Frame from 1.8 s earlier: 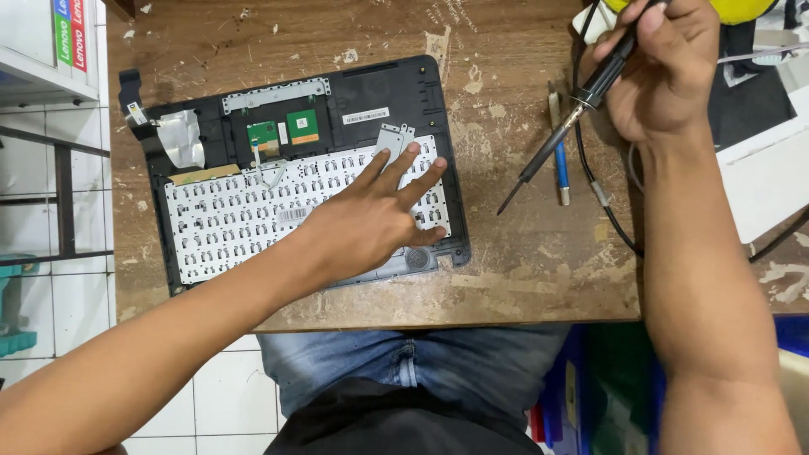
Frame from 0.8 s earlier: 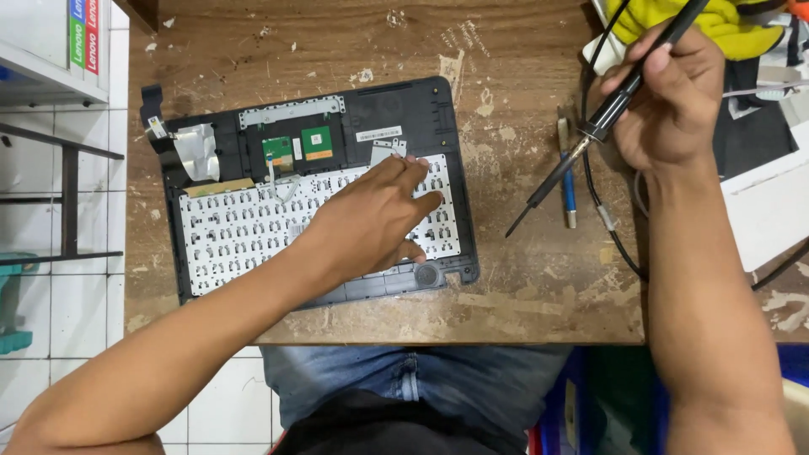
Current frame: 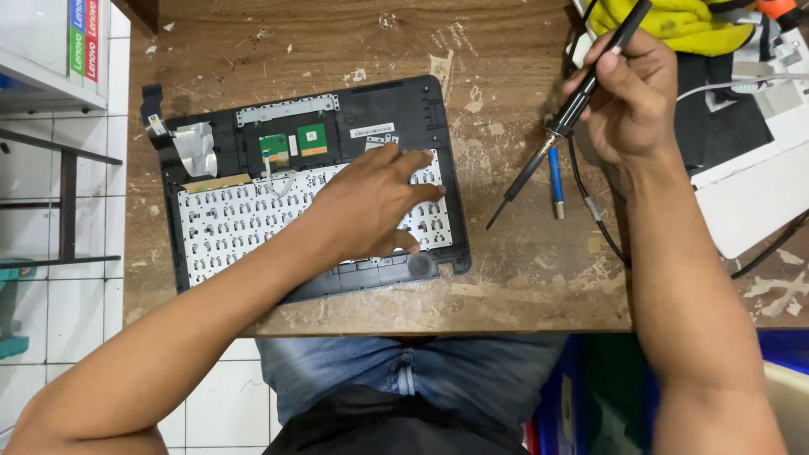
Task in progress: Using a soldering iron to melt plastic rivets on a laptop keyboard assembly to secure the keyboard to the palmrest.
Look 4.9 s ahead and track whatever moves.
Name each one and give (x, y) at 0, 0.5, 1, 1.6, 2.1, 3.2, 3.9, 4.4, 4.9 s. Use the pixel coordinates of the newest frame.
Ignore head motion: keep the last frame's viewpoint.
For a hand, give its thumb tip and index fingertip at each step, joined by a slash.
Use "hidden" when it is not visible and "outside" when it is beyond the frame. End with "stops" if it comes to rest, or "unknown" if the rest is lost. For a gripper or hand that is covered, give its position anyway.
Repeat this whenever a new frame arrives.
perforated metal bracket strip: (380, 143) (380, 143) (380, 143) (380, 143) (380, 143) (407, 204) (433, 211) (444, 202) (449, 205)
left hand: (415, 254)/(442, 193) (426, 250)/(417, 209) (404, 213)/(422, 219) (421, 233)/(416, 249) (401, 245)/(428, 248) (404, 202)/(381, 145) (441, 221)/(416, 147) (447, 212)/(425, 147) (459, 224)/(443, 136)

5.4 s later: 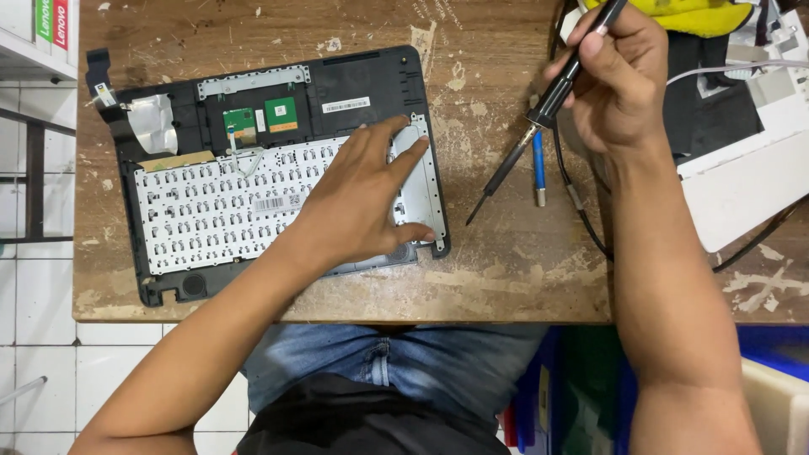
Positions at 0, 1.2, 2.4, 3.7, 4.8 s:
black soldering iron: (544, 114) (545, 118) (542, 118) (570, 116) (559, 115)
perforated metal bracket strip: (421, 185) (417, 191) (421, 186) (434, 202) (455, 224)
left hand: (434, 244)/(425, 139) (430, 235)/(427, 134) (438, 234)/(425, 125) (441, 229)/(413, 163) (414, 186)/(429, 198)
right hand: (581, 39)/(572, 42) (582, 41)/(574, 43) (575, 43)/(568, 45) (596, 43)/(592, 40) (586, 41)/(581, 44)

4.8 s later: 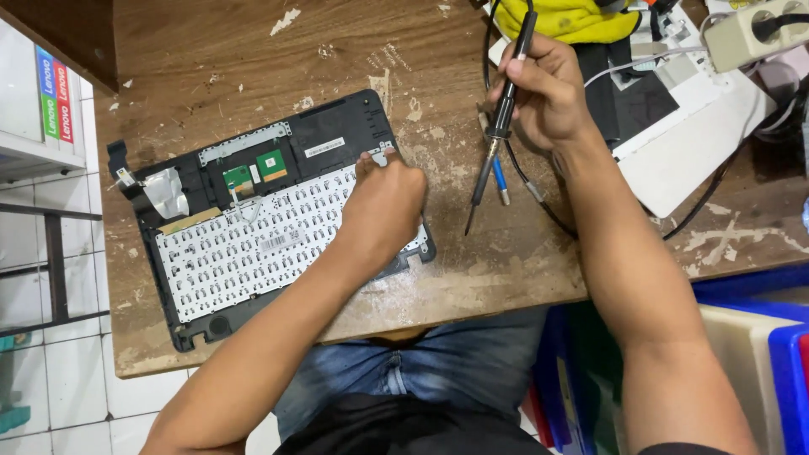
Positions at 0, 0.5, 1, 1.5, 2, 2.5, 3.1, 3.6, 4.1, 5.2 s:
black soldering iron: (499, 129) (529, 139) (549, 137) (539, 135) (529, 137) (520, 134) (508, 141) (510, 141) (515, 141) (517, 142)
perforated metal bracket strip: (416, 227) (374, 175) stops
blue craft knife: (497, 167) (497, 167) (487, 158) (376, 107) (380, 144) (388, 161) (383, 178) (389, 181) (391, 191) (369, 190)
left hand: (394, 208)/(409, 216) (431, 189)/(408, 184) (507, 162)/(484, 154) (391, 115)/(385, 145) (407, 136)/(400, 185) (417, 151)/(400, 197) (412, 170)/(401, 214) (426, 181)/(410, 221) (419, 187)/(405, 231) (405, 185)/(390, 231)
right hand: (505, 69)/(502, 71) (536, 70)/(527, 71) (559, 70)/(546, 71) (549, 68)/(537, 70) (537, 73)/(525, 75) (531, 69)/(521, 69) (512, 80)/(506, 78) (517, 75)/(511, 73) (521, 78)/(515, 76) (528, 76)/(520, 78)

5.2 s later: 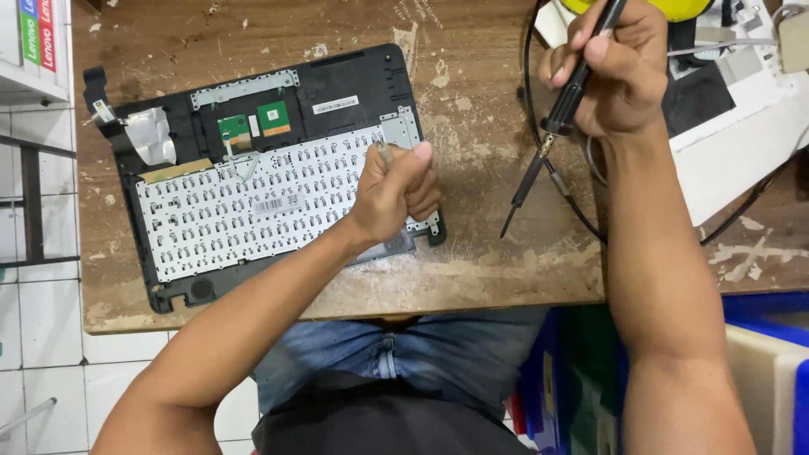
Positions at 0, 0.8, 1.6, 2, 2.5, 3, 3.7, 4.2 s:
black soldering iron: (557, 121) (545, 125) (530, 110) (527, 111) (527, 110) (521, 108) (509, 106) (509, 105)
blue craft knife: (384, 155) (405, 186) (331, 43) (360, 51) (365, 46) (348, 37) (310, 53) (328, 51)
left hand: (427, 155)/(402, 206) (439, 183)/(403, 221) (362, 19)/(360, 81) (390, 34)/(377, 97) (391, 32)/(382, 89) (345, 24)/(373, 20) (330, 35)/(327, 90) (330, 48)/(333, 64)
right hand: (585, 43)/(574, 45) (565, 51)/(554, 51) (561, 39)/(553, 39) (559, 43)/(552, 43) (557, 38)/(550, 39) (545, 37)/(542, 40) (537, 40)/(533, 42) (536, 40)/(532, 39)

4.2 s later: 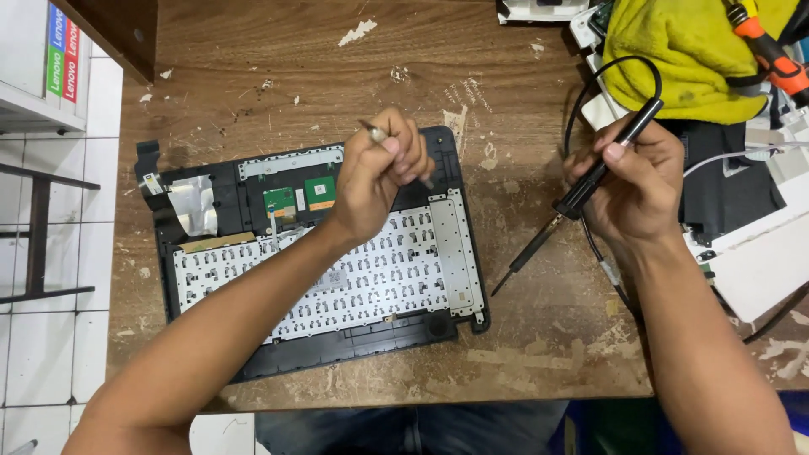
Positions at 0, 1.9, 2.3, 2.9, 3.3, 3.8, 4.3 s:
black soldering iron: (570, 206) hidden (553, 191) (550, 183) (563, 171) (574, 166) (588, 163)
blue craft knife: (389, 144) (382, 109) stops
orange and black screwdriver: (765, 45) hidden (565, 45) (372, 170) (371, 166) (374, 174) (362, 188)
right hand: (603, 148)/(598, 147) (580, 139)/(572, 140) (581, 134)/(580, 143) (593, 129)/(589, 140) (619, 120)/(613, 130) (642, 132)/(649, 135) (662, 136)/(672, 143)

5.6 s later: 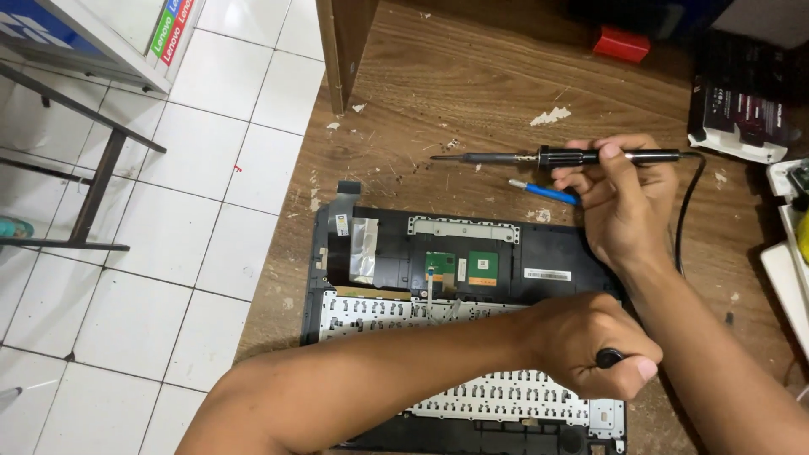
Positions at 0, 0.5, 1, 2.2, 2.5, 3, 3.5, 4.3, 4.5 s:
black soldering iron: (551, 157) (550, 162) (580, 160) (760, 371) (745, 365) (744, 364) (742, 363) (731, 360) (731, 361)
orange and black screwdriver: (609, 358) (608, 354) (606, 347) (623, 305) stops
left hand: (645, 361)/(603, 363) (648, 357)/(602, 359) (651, 349)/(604, 357) (661, 295)/(591, 320) (667, 296)/(593, 317) (664, 296)/(591, 318) stops
right hand: (605, 148)/(603, 150) (601, 151)/(600, 154) (637, 149)/(632, 157) outside outside outside outside/(805, 392) (802, 387)/(794, 381) (802, 386)/(792, 378)

